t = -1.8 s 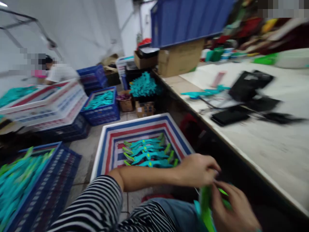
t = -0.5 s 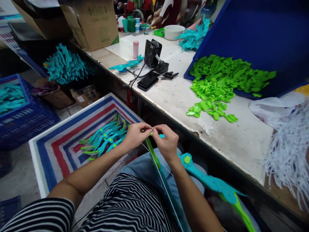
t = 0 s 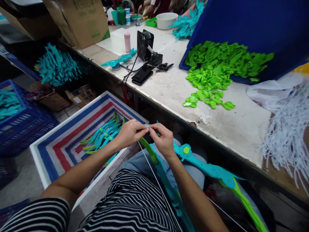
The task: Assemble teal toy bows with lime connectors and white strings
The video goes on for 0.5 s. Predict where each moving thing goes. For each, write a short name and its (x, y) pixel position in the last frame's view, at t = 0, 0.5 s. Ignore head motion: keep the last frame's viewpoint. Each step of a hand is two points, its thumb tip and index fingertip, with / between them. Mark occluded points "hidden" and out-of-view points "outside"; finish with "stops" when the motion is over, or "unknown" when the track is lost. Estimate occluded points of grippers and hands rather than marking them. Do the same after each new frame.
teal toy bow with lime tips: (174, 197) (181, 206)
left hand: (146, 130)/(147, 133) (148, 136)/(147, 140)
right hand: (150, 128)/(148, 130) (150, 134)/(148, 136)

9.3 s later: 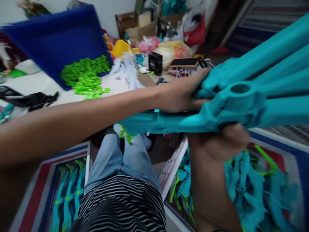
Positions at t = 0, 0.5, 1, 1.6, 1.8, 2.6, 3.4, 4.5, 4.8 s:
bunch of teal toy bows: (237, 110) (114, 164) (112, 166) (115, 161) (111, 162) stops
teal toy bow with lime tips: (217, 79) (122, 130) (123, 130) (123, 130) (123, 129) (120, 133) (121, 134) (121, 133) (125, 133)
lime connector: hidden hidden hidden (88, 105) (111, 106) (115, 106) (113, 125) (116, 130) (120, 129)
left hand: (232, 75)/(208, 86) (121, 142)/(116, 124) (117, 162)/(117, 153) (112, 163)/(119, 155) (117, 139)/(116, 128) (114, 132)/(115, 130) (115, 126)/(117, 127) (116, 127)/(117, 123) (119, 138)/(122, 128)
right hand: (222, 112)/(199, 97) (115, 161)/(117, 154) (116, 152)/(116, 154) (88, 107)/(88, 107) (109, 105)/(109, 103) (116, 109)/(111, 105) (111, 126)/(111, 125) (115, 127)/(116, 125) (101, 98)/(101, 96)

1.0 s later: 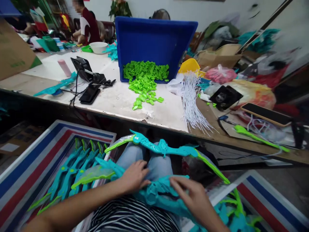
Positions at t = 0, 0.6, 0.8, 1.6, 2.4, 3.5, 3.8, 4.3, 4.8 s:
bunch of teal toy bows: (157, 192) (153, 186) (146, 184) stops
teal toy bow with lime tips: (163, 148) (163, 148) (162, 147) (154, 147) (154, 147) (156, 147) (159, 150) (158, 150) (157, 151)
lime connector: hidden (142, 107) (162, 118) (167, 121) (159, 140) (157, 145) (159, 144) hidden hidden
lime connector: hidden hidden hidden hidden hidden hidden (157, 104) (164, 119) (161, 147)
left hand: (151, 182)/(151, 170) (146, 180)/(153, 174) (158, 157)/(160, 144) (154, 145)/(153, 143) (156, 138)/(157, 141) (157, 141)/(158, 137) (155, 154)/(162, 145) (158, 149)/(157, 146) (162, 144)/(157, 147)
right hand: (169, 181)/(165, 181) (142, 108)/(140, 108) (162, 117)/(161, 114) (166, 124)/(162, 117) (159, 141)/(156, 138) (157, 141)/(157, 138) (156, 105)/(155, 102) (164, 120)/(163, 119) (161, 149)/(160, 144)

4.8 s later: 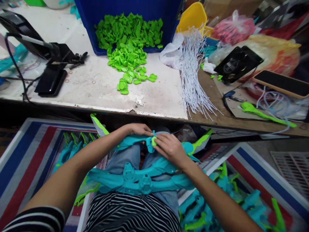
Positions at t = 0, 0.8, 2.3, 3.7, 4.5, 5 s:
white bow string: hidden hidden hidden (210, 146) (224, 144) (220, 143)
left hand: (156, 137)/(151, 139) (155, 145)/(149, 140) (152, 147)/(149, 138) (148, 152)/(158, 143) (200, 164)/(200, 164) (207, 169)/(208, 171)
right hand: (154, 144)/(153, 138) (150, 146)/(152, 129) (148, 146)/(153, 129) (217, 181)/(217, 183) (232, 178)/(226, 177) (232, 179)/(225, 179)

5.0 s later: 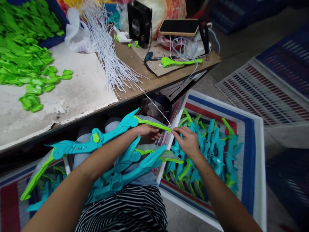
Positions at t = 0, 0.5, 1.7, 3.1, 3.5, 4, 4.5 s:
teal toy bow with lime tips: (97, 139) (97, 138) (102, 136) (102, 143) (97, 142) (96, 143) (94, 144)
lime connector: (96, 137) (96, 136) (101, 133) (106, 144) hidden hidden hidden
white bow string: (155, 106) (156, 103) (115, 131) (54, 179) (62, 162) (64, 162) (67, 163)
left hand: (159, 132)/(160, 133) (162, 129)/(161, 131) (13, 127)/(13, 137) outside/(3, 182) outside outside outside
right hand: (172, 130)/(170, 132) (171, 128)/(170, 130) (163, 128)/(169, 118) (82, 141)/(81, 137) (84, 145)/(79, 141) stops

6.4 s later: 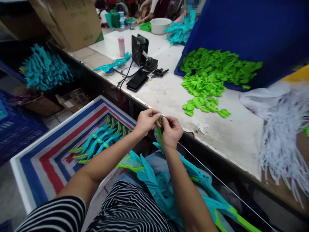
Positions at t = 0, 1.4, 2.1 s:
teal toy bow with lime tips: (188, 173) (202, 178) (208, 185)
white bow string: (217, 180) (245, 203) (252, 199)
left hand: (161, 114)/(163, 115) (168, 117)/(168, 119) (169, 116)/(169, 116)
right hand: (164, 116)/(162, 117) (173, 116)/(170, 117) (198, 141)/(191, 139)

